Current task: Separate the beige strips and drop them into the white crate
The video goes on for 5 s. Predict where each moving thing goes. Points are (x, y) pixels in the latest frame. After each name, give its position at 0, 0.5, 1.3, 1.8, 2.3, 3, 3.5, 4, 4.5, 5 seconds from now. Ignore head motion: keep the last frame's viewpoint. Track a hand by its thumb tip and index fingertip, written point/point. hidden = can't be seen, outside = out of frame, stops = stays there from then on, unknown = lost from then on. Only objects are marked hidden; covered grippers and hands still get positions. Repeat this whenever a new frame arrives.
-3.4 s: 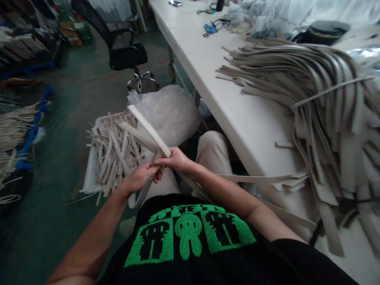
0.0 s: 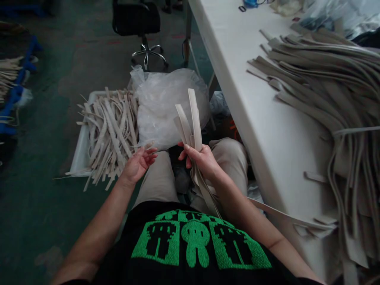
bunch of beige strips: (196, 154) (190, 149) (181, 160) (184, 160) (189, 157) (185, 160) (188, 170) (187, 166) stops
clear plastic sleeve: hidden (139, 149) (142, 158) (163, 164) (172, 169) (169, 170) (127, 151) (133, 151) (135, 153) (133, 155)
left hand: (144, 147)/(148, 148) (137, 149)/(136, 147) (139, 162)/(137, 163) (157, 183)/(153, 169) unknown
right hand: (182, 144)/(176, 146) (178, 146)/(175, 149) (165, 156)/(168, 160) (166, 154)/(167, 148) (172, 150)/(173, 144) (170, 152)/(172, 148) (170, 175)/(177, 172) (169, 169)/(177, 169) (169, 169)/(176, 170) (172, 165)/(176, 170)

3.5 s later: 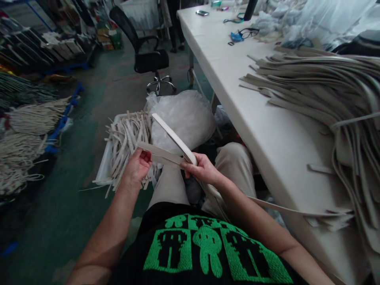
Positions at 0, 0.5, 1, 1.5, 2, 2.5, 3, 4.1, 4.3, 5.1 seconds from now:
bunch of beige strips: (194, 162) (194, 161) (193, 162) (192, 161) (188, 162) (180, 167) (176, 171) (182, 167) (183, 167) (185, 165)
beige strip: (181, 162) (182, 163) (182, 164) (182, 164) (177, 164) (170, 170) (167, 174) (172, 170) (172, 169) (175, 168)
clear plastic sleeve: (145, 153) (150, 152) (151, 154) (150, 155) (150, 155) (141, 163) (140, 166) (145, 162) stops
left hand: (143, 143)/(142, 148) (152, 147)/(150, 153) (153, 149)/(151, 156) (153, 153)/(149, 157) (155, 155)/(150, 158) (147, 161)/(146, 165) (145, 166)/(142, 168) (143, 161)/(143, 165) stops
right hand: (179, 165)/(185, 166) (179, 162)/(185, 165) (179, 164)/(185, 166) (181, 163)/(185, 167) (179, 164)/(183, 167) (171, 171)/(174, 173) (167, 174)/(168, 176) (172, 170)/(173, 172) (172, 169)/(174, 171) (175, 168)/(176, 169)

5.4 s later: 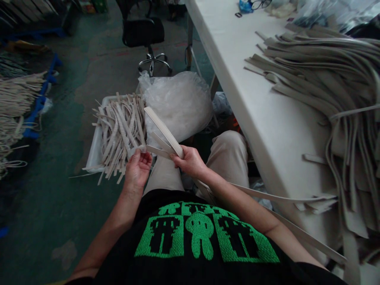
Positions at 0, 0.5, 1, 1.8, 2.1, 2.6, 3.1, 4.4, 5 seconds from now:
bunch of beige strips: (180, 154) (181, 153) (179, 155) (179, 155) (181, 155) (179, 156) (179, 156) (170, 168) (160, 166)
beige strip: (170, 157) (170, 157) (169, 158) (169, 158) (171, 158) (169, 159) (170, 160) (156, 179) (143, 173)
clear plastic sleeve: (142, 149) (142, 149) (141, 150) (141, 152) (139, 153) (140, 152) (139, 155) (112, 183) (120, 166)
left hand: (140, 147)/(139, 152) (140, 147)/(140, 152) (140, 148)/(140, 152) (139, 149)/(140, 154) (137, 148)/(138, 154) (138, 147)/(139, 153) (142, 151)/(141, 157) (132, 180)/(133, 180) (142, 177)/(141, 176)
right hand: (170, 156)/(172, 159) (171, 156)/(172, 158) (170, 159)/(172, 160) (169, 159)/(172, 160) (170, 157)/(173, 160) (169, 159)/(171, 160) (169, 160)/(169, 161) (154, 179)/(165, 177) (150, 179)/(157, 177)

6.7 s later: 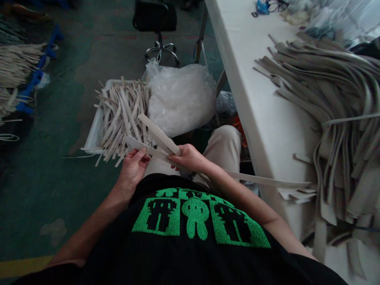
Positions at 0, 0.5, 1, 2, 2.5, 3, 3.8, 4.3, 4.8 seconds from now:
bunch of beige strips: (179, 153) (171, 149) (174, 148) (189, 142) (183, 140) (197, 134) (206, 129) (202, 128) (195, 132)
beige strip: (163, 157) (155, 151) (157, 152) (166, 165) (174, 163) (159, 143) (155, 148) (86, 151) hidden
clear plastic sleeve: (134, 143) (144, 148) (148, 149) (141, 158) (170, 161) (147, 160) (146, 157) (86, 151) hidden
left hand: (150, 150)/(144, 152) (161, 153)/(158, 153) (160, 153)/(154, 155) (115, 142)/(116, 137) (164, 133)/(168, 136) (171, 142)/(164, 152) (138, 164)/(140, 162) (65, 120)/(61, 115) (143, 104)/(143, 110)
right hand: (165, 158)/(167, 160) (158, 150)/(160, 154) (162, 149)/(164, 152) (178, 146)/(181, 152) (168, 140)/(174, 145) (183, 129)/(182, 132) (194, 119)/(199, 128) (193, 121)/(190, 127) (185, 124)/(180, 128)

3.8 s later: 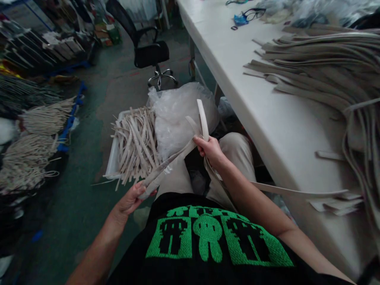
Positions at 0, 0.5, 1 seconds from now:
bunch of beige strips: (206, 142) (202, 142) (197, 147)
beige strip: (160, 169) (102, 181) hidden
clear plastic sleeve: (154, 178) (102, 181) hidden
left hand: (148, 186)/(150, 184) (85, 158)/(82, 155) (147, 130)/(148, 134)
right hand: (192, 136)/(200, 143) (191, 137)/(191, 142) (185, 141)/(182, 145)

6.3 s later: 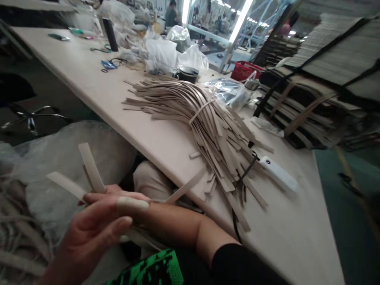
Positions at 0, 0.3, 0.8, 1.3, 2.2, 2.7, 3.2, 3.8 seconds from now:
bunch of beige strips: hidden (117, 188) (105, 193) (102, 193) (70, 232) (82, 208) (88, 190) (81, 187)
clear plastic sleeve: hidden hidden hidden hidden (32, 279) outside outside outside
left hand: (134, 214)/(145, 203) (87, 227)/(101, 218) (73, 238)/(73, 244) unknown

